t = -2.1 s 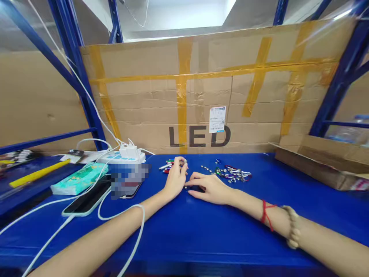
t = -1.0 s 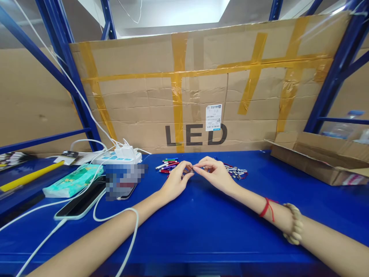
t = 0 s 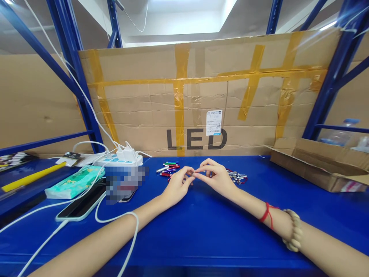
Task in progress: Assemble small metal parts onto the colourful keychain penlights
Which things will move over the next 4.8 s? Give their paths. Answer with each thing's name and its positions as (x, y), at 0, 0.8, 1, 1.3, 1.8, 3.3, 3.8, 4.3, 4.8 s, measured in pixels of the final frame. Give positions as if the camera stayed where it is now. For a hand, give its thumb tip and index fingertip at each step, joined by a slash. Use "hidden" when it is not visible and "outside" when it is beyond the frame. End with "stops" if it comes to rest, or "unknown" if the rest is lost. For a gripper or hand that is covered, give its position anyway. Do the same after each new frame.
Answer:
silver penlight barrel: (189, 175) (194, 177) (197, 177) (197, 177) (199, 171) (201, 171) (206, 175) (207, 182) (205, 182)
small dark metal cap: hidden hidden hidden hidden hidden hidden (211, 166) (212, 180) (209, 181)
right hand: (195, 174)/(195, 174) (192, 185)/(188, 178) (194, 182)/(189, 176) (193, 181)/(191, 175) (199, 169)/(196, 169) (208, 177)/(208, 177) (212, 166)/(209, 166) (211, 182)/(212, 181) (207, 180)/(212, 185)

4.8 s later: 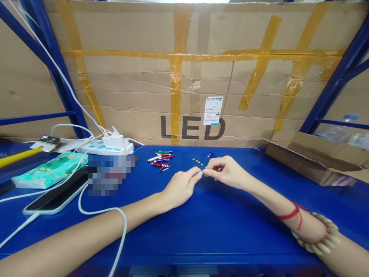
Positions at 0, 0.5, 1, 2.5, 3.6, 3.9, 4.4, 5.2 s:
silver penlight barrel: (199, 174) (197, 168) hidden (193, 165) (197, 166) stops
small dark metal cap: (204, 172) (211, 155) (212, 155) hidden hidden hidden hidden hidden
left hand: (200, 175)/(202, 180) (197, 168)/(198, 173) (195, 165)/(196, 168) (198, 165)/(199, 169) (200, 168)/(203, 171) (199, 167)/(203, 170) (201, 169)/(202, 176) (199, 167)/(199, 177)
right hand: (202, 172)/(207, 177) (210, 155)/(211, 157) (215, 159)/(214, 158) (217, 160)/(211, 157) (203, 164)/(200, 160) (202, 165)/(199, 162) (203, 162)/(198, 157) (202, 164)/(196, 160)

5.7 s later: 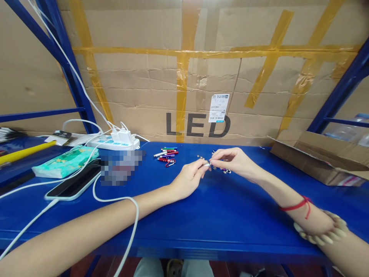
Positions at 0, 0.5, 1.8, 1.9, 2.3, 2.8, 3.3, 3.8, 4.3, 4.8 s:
silver penlight barrel: (205, 163) (209, 170) (204, 162) (203, 162) (204, 166) (202, 173) (204, 174) hidden hidden hidden
small metal end cap: (209, 162) (213, 169) (207, 162) (207, 162) (208, 166) (209, 172) (210, 172) (192, 237) (192, 243) (193, 183)
left hand: (207, 165)/(209, 172) (209, 172)/(213, 175) (203, 164)/(206, 162) (203, 164)/(206, 162) (205, 168)/(209, 165) (207, 173)/(204, 175) (211, 174)/(204, 176) (196, 157)/(196, 158) (191, 154)/(191, 155) (188, 152)/(189, 153)
right hand: (211, 165)/(210, 164) (211, 171)/(215, 170) (207, 164)/(207, 159) (209, 163)/(208, 158) (211, 167)/(208, 165) (211, 170)/(209, 172) (211, 168)/(211, 171) (205, 163)/(203, 162) (192, 264)/(179, 242) (196, 184)/(191, 188)

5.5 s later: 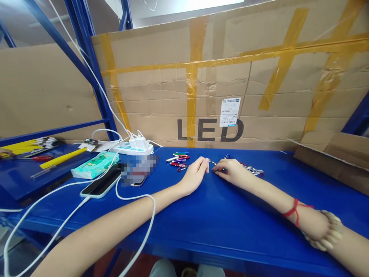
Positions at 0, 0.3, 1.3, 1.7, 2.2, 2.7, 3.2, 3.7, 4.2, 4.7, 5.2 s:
silver penlight barrel: (206, 162) (207, 162) (211, 164) (213, 164) (210, 165) (213, 172) (213, 173) (212, 170) (212, 171) (212, 169) (216, 174)
small metal end cap: (213, 170) (215, 169) (215, 162) (216, 162) (214, 163) (217, 172) (216, 172) (214, 169) (215, 170) (215, 168) (220, 173)
left hand: (207, 158)/(207, 170) (208, 162)/(209, 167) (212, 166)/(213, 170) (214, 167)/(215, 171) (212, 166)/(214, 170) (214, 173)/(214, 178) (213, 173)/(214, 178) (213, 170)/(215, 173) (214, 171)/(215, 175) (213, 170)/(214, 172) (216, 175)/(216, 180)
right hand: (217, 171)/(212, 172) (219, 172)/(213, 171) (216, 162)/(212, 163) (214, 158)/(212, 158) (213, 164)/(213, 163) (216, 172)/(218, 172) (214, 175)/(217, 175) (213, 170)/(215, 171) (213, 172)/(217, 171) (215, 170)/(216, 169) (218, 175)/(221, 177)

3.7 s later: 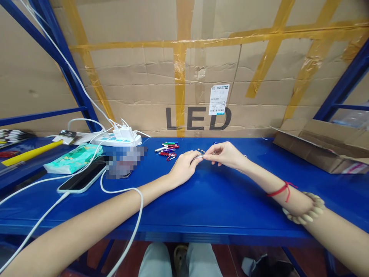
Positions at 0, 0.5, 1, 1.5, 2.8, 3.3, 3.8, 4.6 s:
silver penlight barrel: (200, 157) (200, 158) (200, 156) (204, 161) (204, 165) (202, 164) (202, 161) (197, 156)
small metal end cap: (203, 156) (203, 157) (203, 155) (208, 160) (206, 165) (205, 164) (205, 161) hidden
left hand: (201, 157)/(203, 159) (202, 158)/(203, 162) (201, 158)/(203, 159) (204, 162)/(204, 166) (204, 165)/(204, 171) (202, 165)/(204, 169) (202, 162)/(208, 163) (199, 156)/(202, 160)
right hand: (201, 157)/(204, 158) (201, 158)/(205, 158) (203, 156)/(204, 156) (206, 162)/(208, 163) (203, 167)/(211, 174) (202, 166)/(210, 174) (200, 162)/(208, 170) (231, 142)/(232, 147)

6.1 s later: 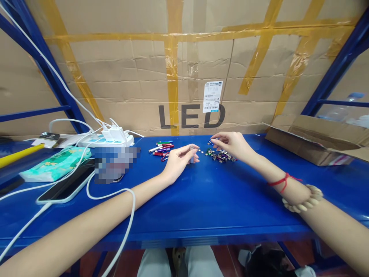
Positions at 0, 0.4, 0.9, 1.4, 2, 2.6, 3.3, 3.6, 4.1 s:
silver penlight barrel: (193, 156) (191, 159) (188, 158) (189, 151) (196, 153) (199, 155) (201, 162) stops
small metal end cap: hidden hidden (214, 140) (208, 143) (200, 149) (203, 154) (204, 161) stops
left hand: (197, 149)/(199, 150) (197, 144)/(193, 149) (192, 141)/(194, 148) (196, 148)/(198, 151) (198, 152)/(200, 159) (199, 153)/(203, 161) (203, 164)/(202, 168) (202, 166)/(201, 170) (201, 165)/(202, 167)
right hand: (211, 141)/(210, 141) (214, 142)/(211, 141) (216, 138)/(214, 140) (208, 144)/(209, 144) (199, 148)/(200, 147) (202, 155)/(204, 154) (203, 160)/(206, 163) (202, 164)/(206, 165) (201, 165)/(203, 164)

